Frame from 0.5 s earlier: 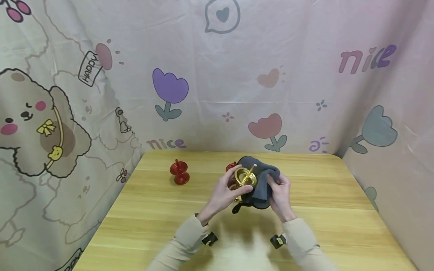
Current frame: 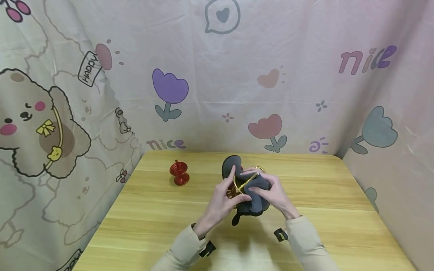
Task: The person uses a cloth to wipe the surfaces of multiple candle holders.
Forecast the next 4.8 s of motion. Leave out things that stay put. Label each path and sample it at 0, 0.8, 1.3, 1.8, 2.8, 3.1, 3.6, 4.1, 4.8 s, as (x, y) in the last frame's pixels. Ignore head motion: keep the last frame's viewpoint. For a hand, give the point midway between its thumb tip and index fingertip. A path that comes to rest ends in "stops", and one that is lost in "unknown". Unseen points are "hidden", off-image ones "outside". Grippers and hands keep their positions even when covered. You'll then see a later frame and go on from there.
gold candle holder: (237, 188) (237, 195) (235, 195) (237, 197) (237, 200) (234, 195) (232, 196) (235, 199) (235, 195)
dark gray cloth: (254, 190) (251, 193) (252, 198) (253, 196) (252, 196) (247, 199) (244, 201) (248, 200) (248, 196)
left hand: (239, 181) (240, 187) (238, 189) (239, 189) (237, 191) (229, 186) (227, 186) (232, 186) (233, 187)
right hand: (242, 184) (248, 183) (238, 194) (248, 184) (248, 184) (241, 190) (239, 199) stops

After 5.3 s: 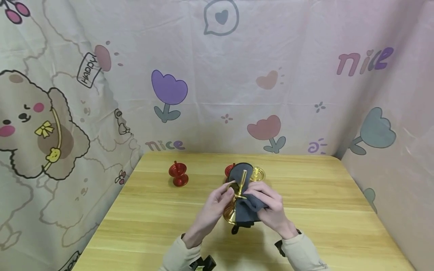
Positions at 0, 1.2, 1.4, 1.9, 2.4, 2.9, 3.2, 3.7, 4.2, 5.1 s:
gold candle holder: (235, 200) (231, 197) (232, 197) (231, 196) (231, 192) (232, 190) (233, 196) (233, 193) (233, 191) (237, 192)

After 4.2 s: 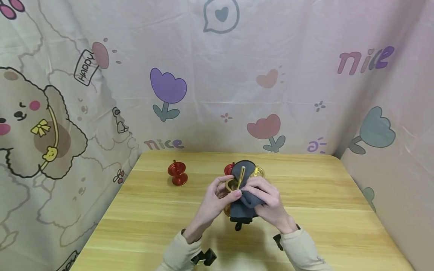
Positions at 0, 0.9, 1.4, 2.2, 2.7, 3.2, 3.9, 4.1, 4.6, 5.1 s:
left hand: (233, 186) (232, 183) (236, 196) (233, 188) stops
right hand: (241, 194) (244, 191) (248, 184) (249, 183) (244, 192) stops

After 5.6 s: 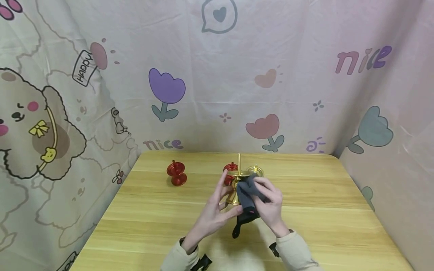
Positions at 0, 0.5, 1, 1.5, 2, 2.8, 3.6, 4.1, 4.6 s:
right hand: (245, 187) (245, 187) (245, 185) (244, 186) (243, 189) (239, 201) (241, 195) (239, 198) (245, 188)

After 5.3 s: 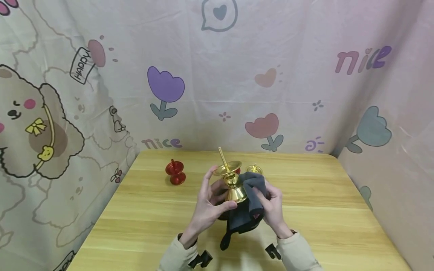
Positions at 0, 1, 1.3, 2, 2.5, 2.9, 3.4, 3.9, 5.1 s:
left hand: (224, 185) (224, 183) (226, 184) (232, 192) (232, 189) (233, 187) stops

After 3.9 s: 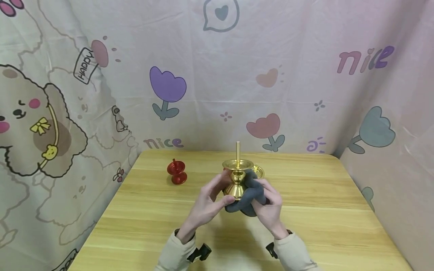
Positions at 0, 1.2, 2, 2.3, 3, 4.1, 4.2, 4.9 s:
gold candle holder: (237, 177) (238, 177) (229, 189) (230, 192) (225, 185) (209, 175) (209, 173) (210, 171)
dark gray cloth: (249, 196) (250, 198) (246, 199) (247, 205) stops
left hand: (231, 185) (233, 185) (222, 176) (225, 181) (216, 175) (206, 173) (206, 172) (201, 170)
right hand: (244, 191) (245, 192) (240, 197) (242, 203) (245, 201) stops

